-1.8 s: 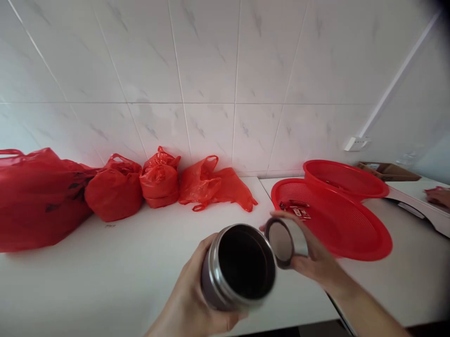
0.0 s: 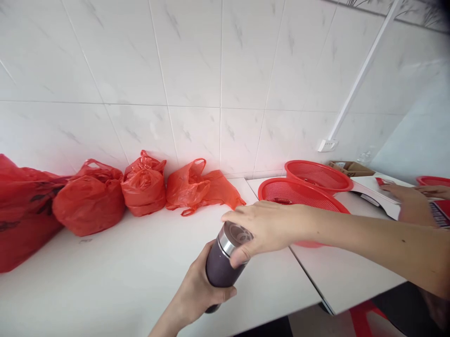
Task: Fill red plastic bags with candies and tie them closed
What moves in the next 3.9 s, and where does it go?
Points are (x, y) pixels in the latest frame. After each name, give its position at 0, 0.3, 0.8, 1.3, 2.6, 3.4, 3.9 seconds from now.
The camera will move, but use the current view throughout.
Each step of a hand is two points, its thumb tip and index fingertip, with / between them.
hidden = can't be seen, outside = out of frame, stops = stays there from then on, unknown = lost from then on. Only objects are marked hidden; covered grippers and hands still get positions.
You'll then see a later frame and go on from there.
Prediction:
dark purple thermos bottle: (223, 265) (223, 261) (227, 259) (234, 190) (238, 169) stops
silver thermos lid: (236, 239) (231, 234) (234, 231) (240, 167) (239, 157) stops
red plastic bag: (221, 190) (221, 190) (221, 190) (221, 190) (220, 188) (229, 170) (236, 192)
left hand: (231, 290)/(226, 246) (232, 284)/(223, 243) (236, 279)/(226, 240) (224, 232)/(215, 220) (218, 234)/(218, 230) (218, 234)/(218, 230) (213, 225)/(203, 215)
right hand: (238, 263)/(222, 226) (222, 250)/(226, 228) (225, 249)/(230, 226) (231, 173)/(235, 163) (224, 196)/(227, 194) (242, 151)/(241, 149) (238, 179)/(235, 175)

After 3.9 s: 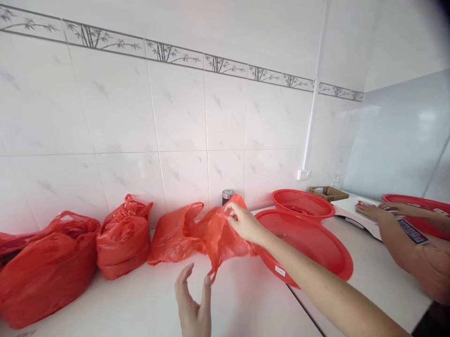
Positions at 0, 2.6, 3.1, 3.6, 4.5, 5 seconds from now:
red plastic bag: (227, 236) hidden hidden hidden (250, 313) (250, 313)
handful of red wrapped candies: hidden (291, 268) (287, 265) (288, 232) (249, 308) (249, 308)
right hand: (229, 219)/(225, 215) (301, 293)/(281, 247) (298, 280)/(284, 266) (285, 240)/(283, 233) (259, 278)/(250, 265) (296, 274)/(290, 271)

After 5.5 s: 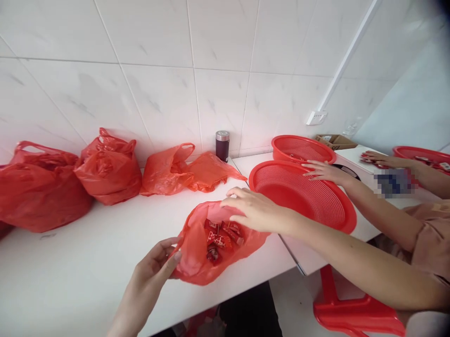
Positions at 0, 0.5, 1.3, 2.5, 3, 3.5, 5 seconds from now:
red plastic bag: (218, 242) (193, 247) hidden (157, 268) (157, 255) (159, 255) (175, 233)
handful of red wrapped candies: (221, 238) (205, 239) hidden hidden hidden hidden hidden
left hand: (181, 246)/(184, 239) (126, 249)/(126, 252) (181, 223)/(181, 216) (160, 210)/(170, 199) (127, 251)/(143, 251) (145, 231)/(152, 235) (154, 222)/(159, 235)
right hand: (232, 216)/(219, 214) (255, 198)/(246, 194) (132, 193)/(121, 182) (172, 209)/(170, 213) (199, 197)/(194, 196) (176, 216)/(176, 215) (193, 215)/(196, 214)

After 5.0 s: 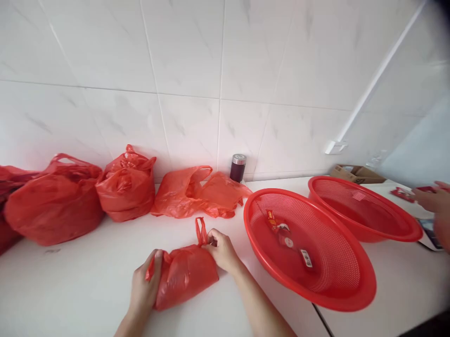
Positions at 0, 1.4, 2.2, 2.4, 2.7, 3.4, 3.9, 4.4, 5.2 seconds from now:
red plastic bag: (186, 274) (193, 280) (163, 321) (165, 320) (128, 316) hidden hidden hidden hidden
red plastic bag: (221, 194) (221, 194) (221, 194) (221, 194) (221, 194) (221, 194) (222, 194) (191, 209) outside
left hand: (163, 252)/(165, 268) (169, 259)/(171, 264) (112, 302)/(120, 300) (140, 287)/(140, 269) (121, 278)/(129, 274) (40, 270)/(32, 272) (176, 280)/(179, 285) (158, 284)/(161, 266) (90, 328)/(88, 336)
right hand: (204, 247)/(208, 247) (201, 244)/(204, 232) (213, 231)/(212, 238) (214, 231)/(212, 237) (212, 235)/(213, 235) (223, 228)/(222, 220) (224, 205)/(222, 198) (184, 268)/(183, 235) (219, 316)/(200, 261)

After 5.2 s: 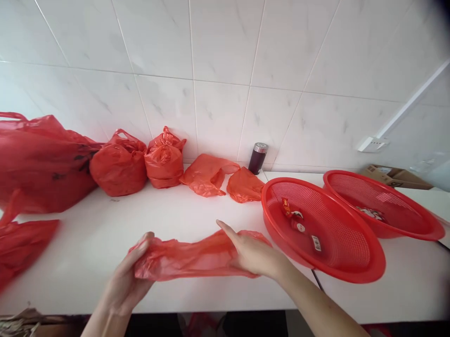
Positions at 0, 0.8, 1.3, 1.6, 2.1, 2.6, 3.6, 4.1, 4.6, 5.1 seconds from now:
red plastic bag: (199, 256) (211, 249) (222, 262) (237, 260) (237, 261) (243, 260) (243, 262) (244, 261) (236, 266) (235, 265)
bunch of red and yellow wrapped candies: (290, 209) (290, 209) (290, 209) (290, 209) (290, 207) (279, 200) (227, 255) stops
bunch of red and white wrapped candies: (316, 242) (316, 242) (316, 242) (316, 242) (316, 242) (316, 242) (315, 242) (294, 209) (251, 241) (251, 241)
large red plastic colander: (321, 228) (321, 228) (321, 228) (321, 228) (321, 228) (321, 228) (321, 228) (321, 228) (319, 216) (299, 214)
left hand: (155, 238)/(151, 246) (166, 265)/(186, 248) (193, 270)/(203, 234) (202, 266)/(206, 235) (203, 264)/(206, 236) (210, 265)/(211, 233) (211, 270)/(220, 250) (206, 256)/(194, 231) (206, 261)/(197, 241) (207, 255)/(199, 239)
right hand: (235, 259)/(222, 221) (240, 265)/(228, 220) (247, 260)/(236, 216) (291, 214)/(289, 187) (289, 215)/(283, 205) (278, 209)/(273, 200) (299, 238)/(299, 213) (285, 204)/(283, 199) (299, 253)/(289, 233) (296, 242)/(285, 228)

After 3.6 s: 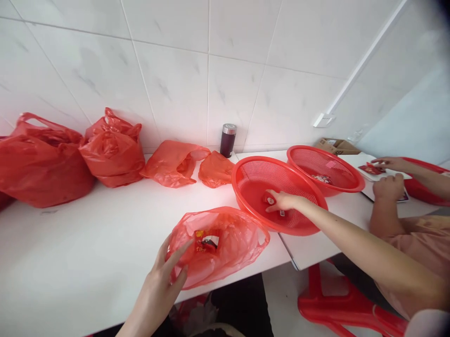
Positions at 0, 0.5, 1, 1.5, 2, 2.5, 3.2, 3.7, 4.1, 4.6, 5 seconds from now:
red plastic bag: (217, 246) (217, 245) (211, 251) (210, 250) (216, 251) (210, 252) (215, 246) (210, 252) (211, 252) (172, 245) (163, 223)
bunch of red and white wrapped candies: (281, 212) (261, 187) (225, 224) (225, 224) (225, 224) (225, 224) (225, 224) (226, 226) (225, 227) hidden hidden
large red plastic colander: (279, 195) (279, 195) (281, 190) (266, 192) stops
left hand: (184, 263)/(192, 241) (175, 252)/(160, 229) (177, 257)/(167, 237) (177, 250)/(169, 235) (172, 261)/(177, 262) (169, 259)/(169, 258) (178, 254)/(179, 256) (162, 269)/(164, 255) (167, 253)/(174, 258) (74, 203)/(82, 208) unknown
right hand: (268, 211)/(268, 189) (253, 184)/(251, 179) (266, 226)/(257, 210) (264, 216)/(255, 206) (247, 192)/(245, 193) (212, 246)/(204, 238) (205, 270)/(199, 240) (256, 250)/(248, 244) (249, 243)/(240, 236) (269, 173)/(265, 163) (251, 155)/(248, 147)

